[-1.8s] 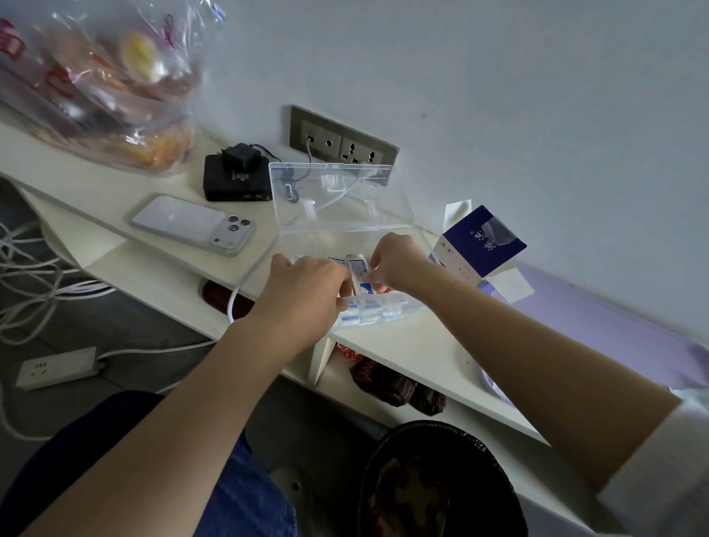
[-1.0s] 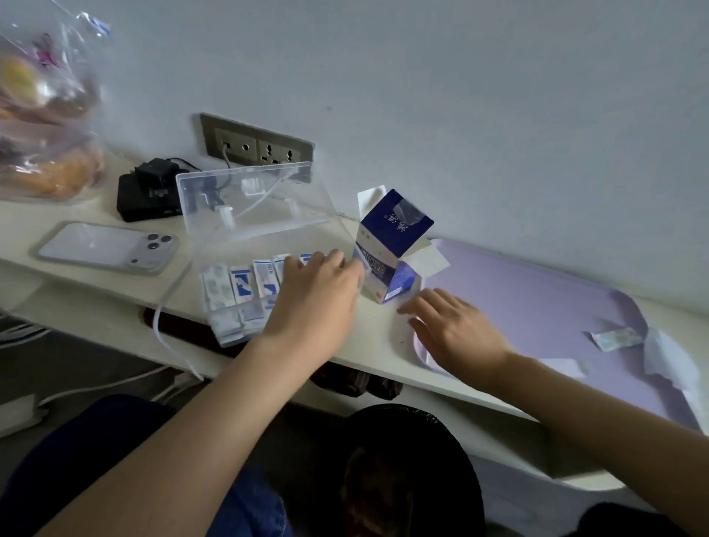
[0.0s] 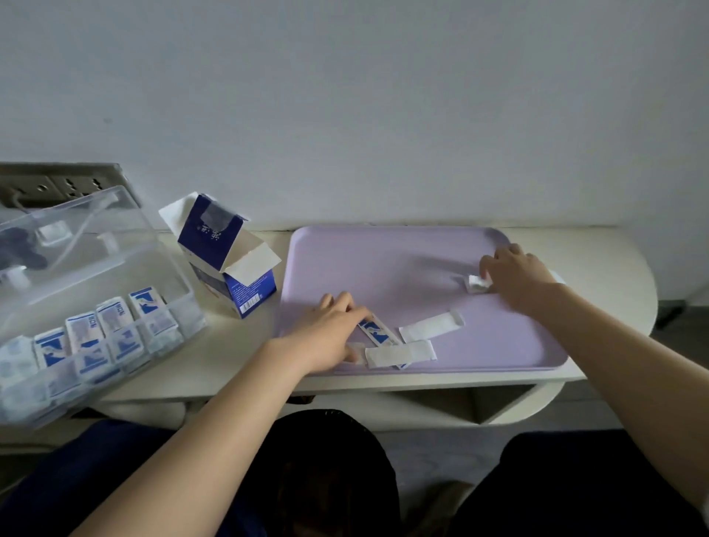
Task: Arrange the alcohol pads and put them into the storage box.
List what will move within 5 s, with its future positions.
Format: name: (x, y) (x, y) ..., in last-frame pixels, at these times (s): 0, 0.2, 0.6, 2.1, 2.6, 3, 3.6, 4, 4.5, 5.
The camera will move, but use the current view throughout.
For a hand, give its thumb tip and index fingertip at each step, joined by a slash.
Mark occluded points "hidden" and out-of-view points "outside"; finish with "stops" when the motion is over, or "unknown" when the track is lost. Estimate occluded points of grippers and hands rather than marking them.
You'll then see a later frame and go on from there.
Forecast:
small stack of blue and white alcohol pads: (400, 354) (400, 354) (400, 354) (400, 354) (408, 350) (389, 351) (385, 352) (404, 337) (386, 343) (377, 321)
white alcohol pad packet: (479, 285) (476, 287) (464, 305) hidden hidden hidden hidden hidden hidden hidden
blue and white alcohol pad packet: (379, 333) (380, 333) (384, 327) (380, 333) hidden hidden hidden (355, 300) hidden hidden
left hand: (361, 350)/(373, 311) (363, 351)/(369, 323) (370, 349)/(373, 309) (332, 354)/(329, 341) (391, 354)/(390, 331) (369, 322)/(386, 308) (356, 358)/(344, 333) (337, 294)/(326, 311) (377, 337)/(369, 310) (339, 332)/(355, 314)
right hand: (500, 278)/(486, 263) (472, 288)/(474, 272) (453, 300)/(469, 304) (388, 348)/(381, 316) (448, 314)/(421, 298) (393, 357)/(399, 320) (399, 357)/(405, 329) (413, 335)/(414, 332) (391, 348)/(389, 345) (396, 335)/(383, 303)

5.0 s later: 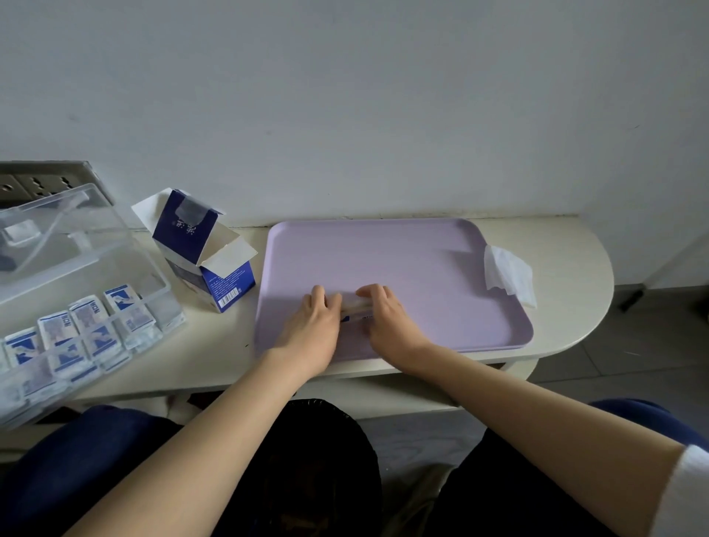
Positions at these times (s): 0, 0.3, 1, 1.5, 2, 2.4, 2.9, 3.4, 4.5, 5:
small stack of blue and white alcohol pads: (354, 310) (349, 314) (250, 322) (116, 352) outside (3, 337) (15, 352) (14, 357) stops
blue and white alcohol pad packets: (62, 340) (62, 340) (62, 340) (62, 340) hidden hidden hidden hidden (79, 332) (68, 336)
left hand: (317, 322)/(333, 304) (317, 321)/(330, 301) (229, 340)/(245, 323) (76, 369)/(112, 328) outside outside outside outside outside outside
right hand: (373, 323)/(360, 293) (367, 320)/(355, 303) (275, 323)/(248, 320) (162, 347)/(145, 335) outside (12, 329)/(44, 326) (31, 347)/(57, 337) (27, 338)/(55, 328) (65, 341)/(92, 319) (58, 327)/(74, 323)

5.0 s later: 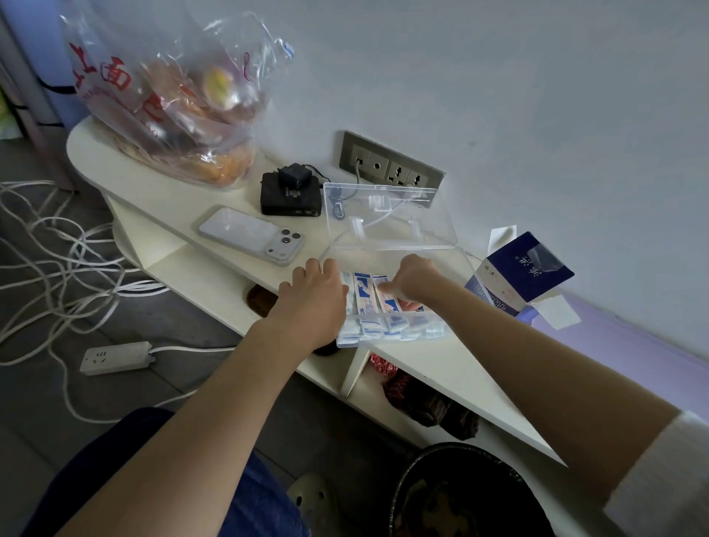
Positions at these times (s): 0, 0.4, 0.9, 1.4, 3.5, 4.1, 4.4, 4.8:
right hand: (377, 283)/(398, 290) (371, 296)/(397, 295) (382, 286)/(393, 291) (349, 299)/(378, 298) (425, 280)/(427, 290) (396, 292)/(415, 290) (405, 285)/(411, 288) (417, 289)/(418, 290)

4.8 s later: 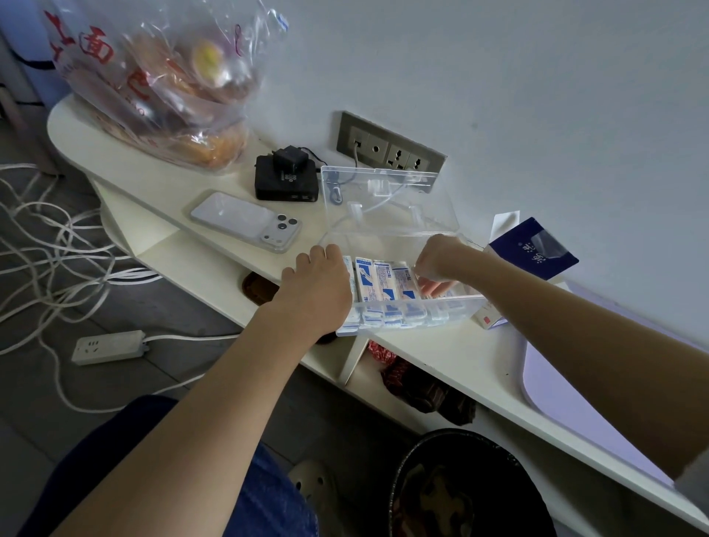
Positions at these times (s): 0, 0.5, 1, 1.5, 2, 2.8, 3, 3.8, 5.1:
right hand: (417, 277)/(418, 278) (415, 294)/(416, 289) (445, 271)/(441, 276) (439, 267)/(433, 273) (439, 267)/(437, 273) (416, 277)/(429, 277) (414, 280)/(430, 280) (412, 276)/(431, 288) (398, 278)/(398, 270)

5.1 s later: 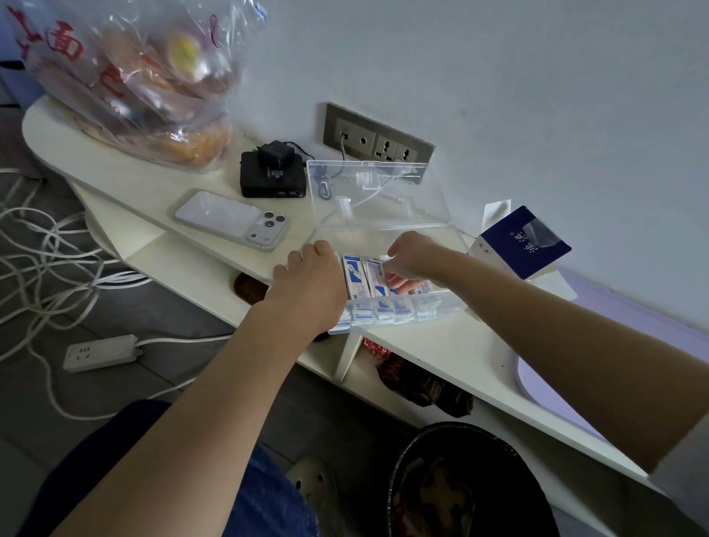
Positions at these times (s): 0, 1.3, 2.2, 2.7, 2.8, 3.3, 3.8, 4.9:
right hand: (389, 272)/(389, 264) (392, 280)/(390, 280) (420, 281)/(429, 275) (403, 285)/(423, 272) (407, 286)/(425, 273) (416, 287)/(432, 271) (423, 284)/(435, 272) (431, 263)/(425, 267)

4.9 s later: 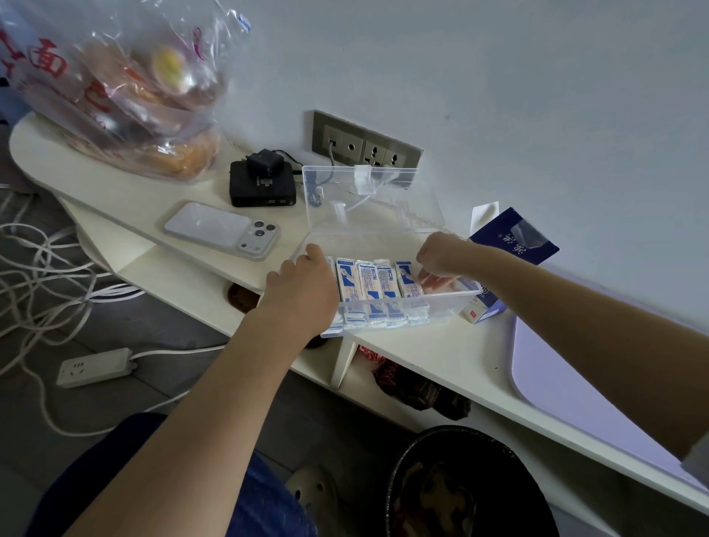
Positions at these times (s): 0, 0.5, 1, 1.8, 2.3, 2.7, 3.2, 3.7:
clear plastic storage box: (377, 251) (377, 251) (380, 256) (381, 266) (391, 284) (391, 281) (394, 271) (395, 278)
blue and white cardboard carton: (505, 250) (505, 250) (505, 250) (505, 250) (505, 250) (505, 250) (505, 250) (578, 316)
left hand: (321, 283)/(312, 249) (319, 275)/(312, 253) (317, 229)/(312, 233) (297, 228)/(323, 189) (338, 271)/(360, 266) (340, 274)/(358, 270) (385, 330)/(416, 295) (408, 313)/(421, 278)
right hand: (422, 268)/(416, 271) (430, 264)/(428, 269) (379, 307)/(367, 304) (402, 309)/(390, 301) (416, 278)/(408, 252) (407, 300)/(407, 253) (552, 275)/(567, 270) (653, 290)/(616, 272)

